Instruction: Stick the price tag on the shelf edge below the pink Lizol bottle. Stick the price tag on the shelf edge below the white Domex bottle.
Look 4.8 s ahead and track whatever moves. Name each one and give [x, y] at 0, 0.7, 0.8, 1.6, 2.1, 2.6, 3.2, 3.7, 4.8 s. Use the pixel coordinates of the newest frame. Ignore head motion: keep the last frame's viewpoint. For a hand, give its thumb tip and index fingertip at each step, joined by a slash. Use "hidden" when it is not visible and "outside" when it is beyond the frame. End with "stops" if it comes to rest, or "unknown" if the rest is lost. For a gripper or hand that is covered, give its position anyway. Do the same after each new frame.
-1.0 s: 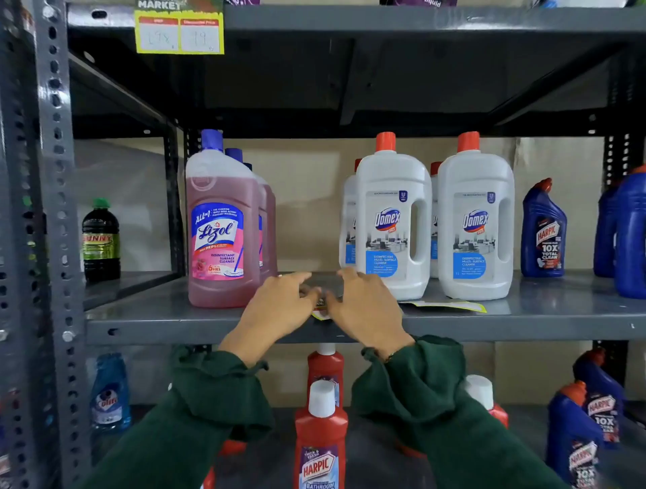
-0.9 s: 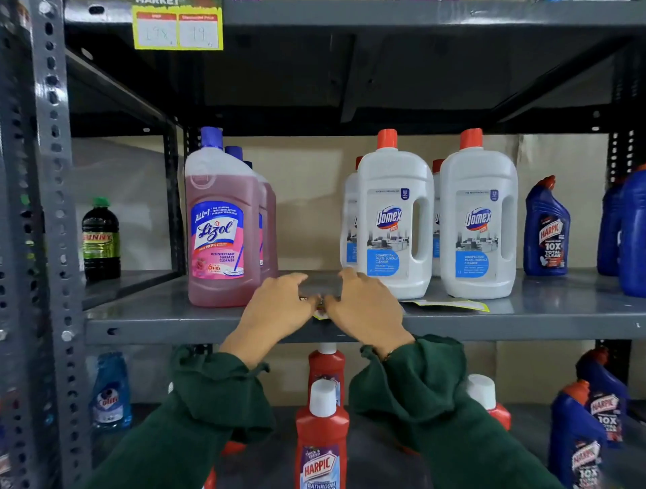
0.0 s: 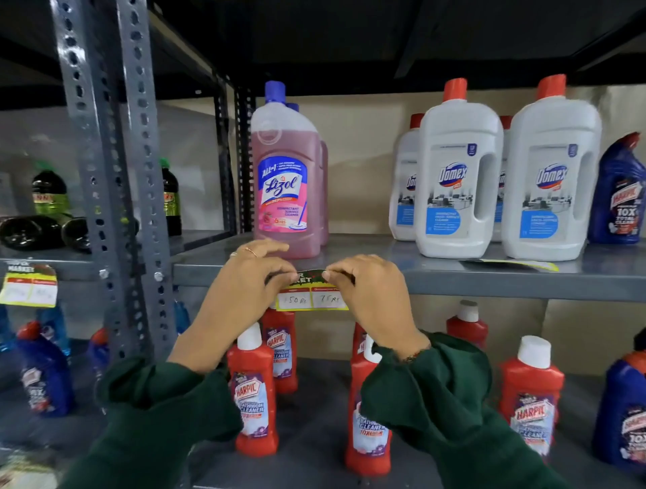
yellow price tag marked 150/75: [311, 291] [293, 306] [293, 306] [296, 291] [297, 291] [308, 292] stops
yellow price tag marked 200/160: [513, 265] [513, 265] [513, 265] [513, 265] [513, 265] [513, 265] [485, 265] [529, 286] [528, 304]
left hand: [295, 275]/[294, 276] [276, 286]/[282, 283] [276, 285]/[282, 282] [285, 270]/[287, 255] [279, 262]/[284, 253] [270, 249]/[283, 229] [459, 274]/[442, 279] [504, 261]/[492, 242] [504, 278]/[502, 283]
right hand: [326, 273]/[327, 275] [313, 284]/[320, 288] [313, 284]/[320, 288] [307, 269]/[331, 256] [322, 266]/[337, 258] [385, 252]/[383, 225] [516, 265]/[507, 260] [540, 271]/[549, 262] [545, 280]/[551, 289]

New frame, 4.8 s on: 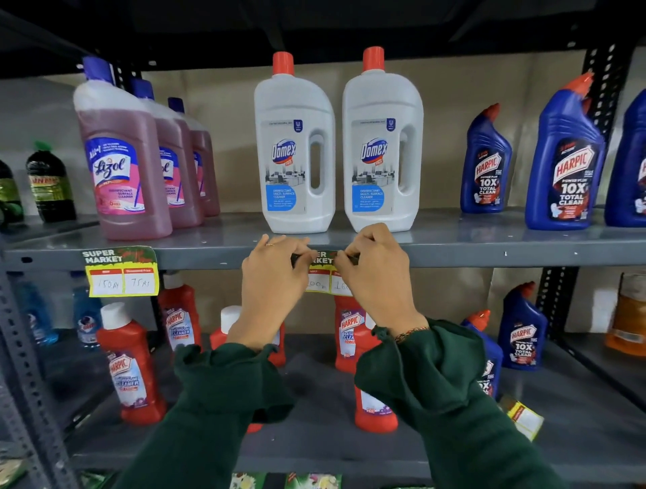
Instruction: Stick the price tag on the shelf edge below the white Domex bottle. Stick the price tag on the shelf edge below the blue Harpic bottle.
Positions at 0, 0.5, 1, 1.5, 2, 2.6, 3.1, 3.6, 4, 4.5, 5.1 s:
yellow price tag marked 120/100: [522, 417] [522, 417] [522, 417] [522, 417] [522, 417] [522, 417] [522, 417] [511, 424] [538, 404] outside outside
left hand: [310, 251]/[310, 256] [311, 250]/[313, 236] [311, 242]/[315, 240] [281, 241]/[294, 210] [565, 232]/[550, 221] [596, 247]/[577, 235] [598, 245]/[582, 234] [600, 244]/[585, 231] [606, 241]/[592, 226] outside/[634, 253] [623, 256]/[612, 257]
right hand: [345, 251]/[352, 259] [337, 246]/[354, 230] [338, 241]/[352, 247] [384, 251]/[367, 229] [606, 216]/[586, 200] outside [572, 337]/[587, 313] [513, 413]/[518, 394] [530, 390]/[529, 380] [633, 276]/[629, 270] [638, 259]/[638, 258]

